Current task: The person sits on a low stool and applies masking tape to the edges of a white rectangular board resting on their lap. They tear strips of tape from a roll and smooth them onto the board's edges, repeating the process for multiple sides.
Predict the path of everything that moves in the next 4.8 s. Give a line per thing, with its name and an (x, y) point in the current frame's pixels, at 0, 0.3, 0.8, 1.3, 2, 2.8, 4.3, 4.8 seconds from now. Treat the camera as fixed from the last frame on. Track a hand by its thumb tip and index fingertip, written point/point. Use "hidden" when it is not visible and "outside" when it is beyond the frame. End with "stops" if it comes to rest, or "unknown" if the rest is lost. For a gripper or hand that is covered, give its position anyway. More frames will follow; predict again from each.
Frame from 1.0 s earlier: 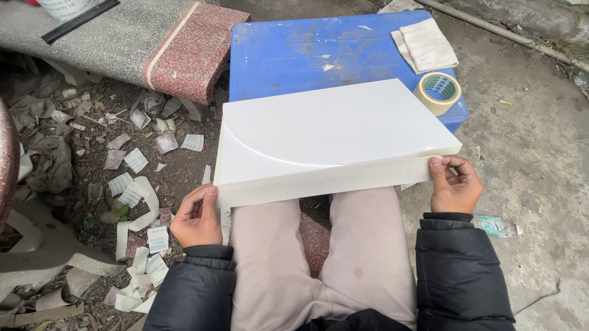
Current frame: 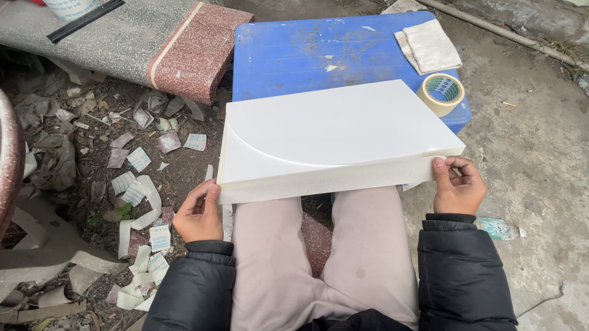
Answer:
white rectangular board: (335, 131) (335, 130) (335, 130) (335, 130) (336, 130) (335, 129) (331, 140) (327, 142)
masking tape strip: (329, 179) (329, 179) (332, 177) (340, 177) (331, 179) (351, 177) (328, 187) (329, 188)
left hand: (216, 186)/(214, 184) (223, 191)/(214, 182) (304, 184)/(302, 167) (333, 173)/(334, 158) (232, 189)/(234, 176) (347, 175)/(348, 162) (220, 164)/(220, 172) (229, 201)/(225, 174)
right hand: (438, 159)/(444, 162) (438, 159)/(444, 162) (437, 154)/(444, 159) (434, 157)/(440, 160) (434, 157)/(441, 162) (434, 158)/(442, 163) (450, 163)/(456, 164) (441, 171)/(447, 172)

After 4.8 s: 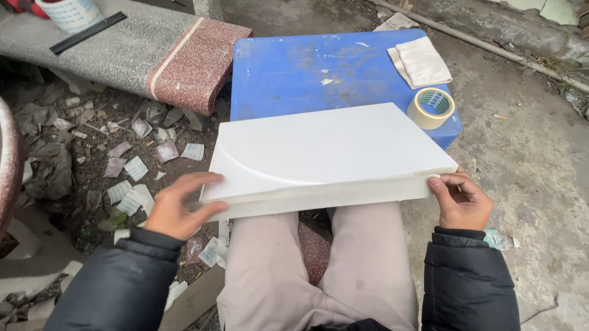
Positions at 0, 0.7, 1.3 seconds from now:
masking tape strip: (324, 195) (329, 194) (340, 194)
left hand: (226, 207)/(222, 180) (320, 193)/(316, 182) (332, 189)/(335, 185)

